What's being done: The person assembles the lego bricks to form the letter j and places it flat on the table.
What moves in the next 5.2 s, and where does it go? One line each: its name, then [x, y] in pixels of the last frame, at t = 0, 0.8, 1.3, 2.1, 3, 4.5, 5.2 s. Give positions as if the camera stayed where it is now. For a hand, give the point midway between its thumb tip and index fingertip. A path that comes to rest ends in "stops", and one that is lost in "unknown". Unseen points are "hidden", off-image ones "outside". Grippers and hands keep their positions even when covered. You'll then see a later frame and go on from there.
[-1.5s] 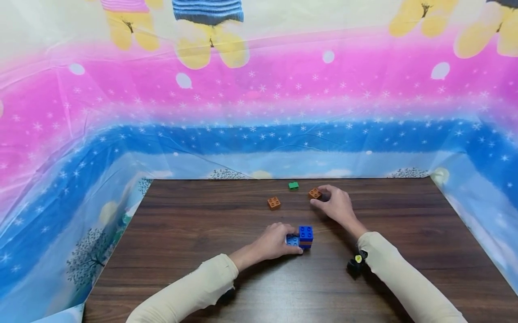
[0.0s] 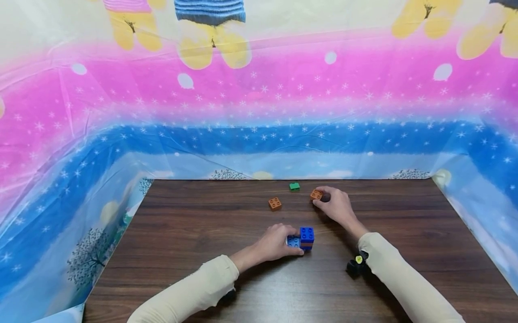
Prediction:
orange square lego brick: [316, 195] [313, 197] [311, 203] [307, 220] [308, 228] stops
right hand: [308, 192] [304, 195] [302, 202] [299, 218] [299, 225] [299, 228] [298, 209]

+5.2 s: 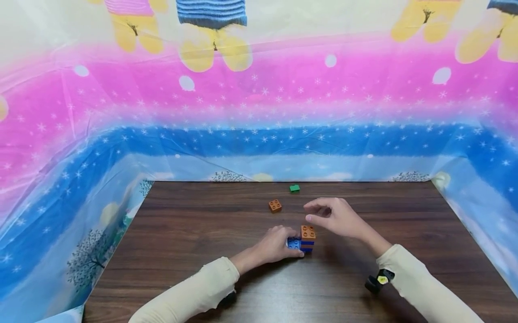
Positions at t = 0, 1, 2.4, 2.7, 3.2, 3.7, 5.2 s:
orange square lego brick: [275, 205] [275, 205] [275, 205] [277, 205] [286, 203] [294, 198] [307, 212]
right hand: [298, 210] [278, 202] [268, 203] [270, 203] [278, 201] [284, 197] [297, 211]

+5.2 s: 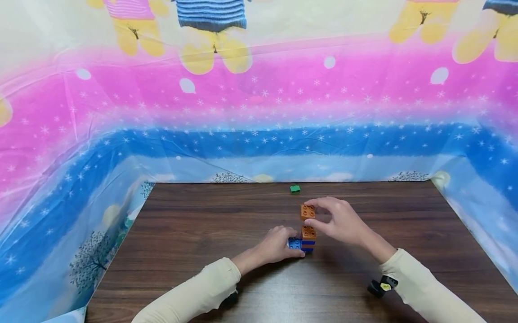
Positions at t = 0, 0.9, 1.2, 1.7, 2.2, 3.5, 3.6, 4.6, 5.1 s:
orange square lego brick: [308, 212] [312, 225] stops
left hand: [297, 242] [297, 242] [297, 242] [297, 242] [298, 242] [298, 243] [297, 243] [278, 239] [278, 239]
right hand: [297, 211] [302, 223] stops

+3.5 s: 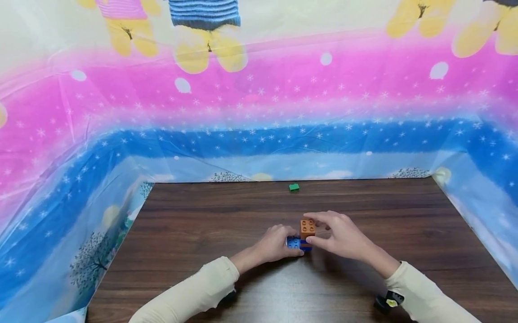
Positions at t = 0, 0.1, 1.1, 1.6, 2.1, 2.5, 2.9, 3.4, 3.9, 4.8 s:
orange square lego brick: [307, 235] [307, 235] [307, 235] [307, 233] [305, 221] [305, 215] stops
orange square lego brick: [308, 226] [308, 226] [307, 226] [307, 224] [305, 211] [305, 206] [304, 203] [304, 203] [302, 205] [301, 207]
blue, white and orange lego assembly: [301, 243] [301, 243] [299, 243] [299, 243] [299, 239] [299, 236] stops
left hand: [296, 241] [296, 242] [277, 238] [276, 238] [276, 233] [276, 229] [276, 227] [276, 225] [276, 226] [281, 228]
right hand: [298, 224] [298, 225] [299, 228] [299, 225] [298, 210] [298, 205] [297, 202] [298, 202] [296, 205] [298, 191]

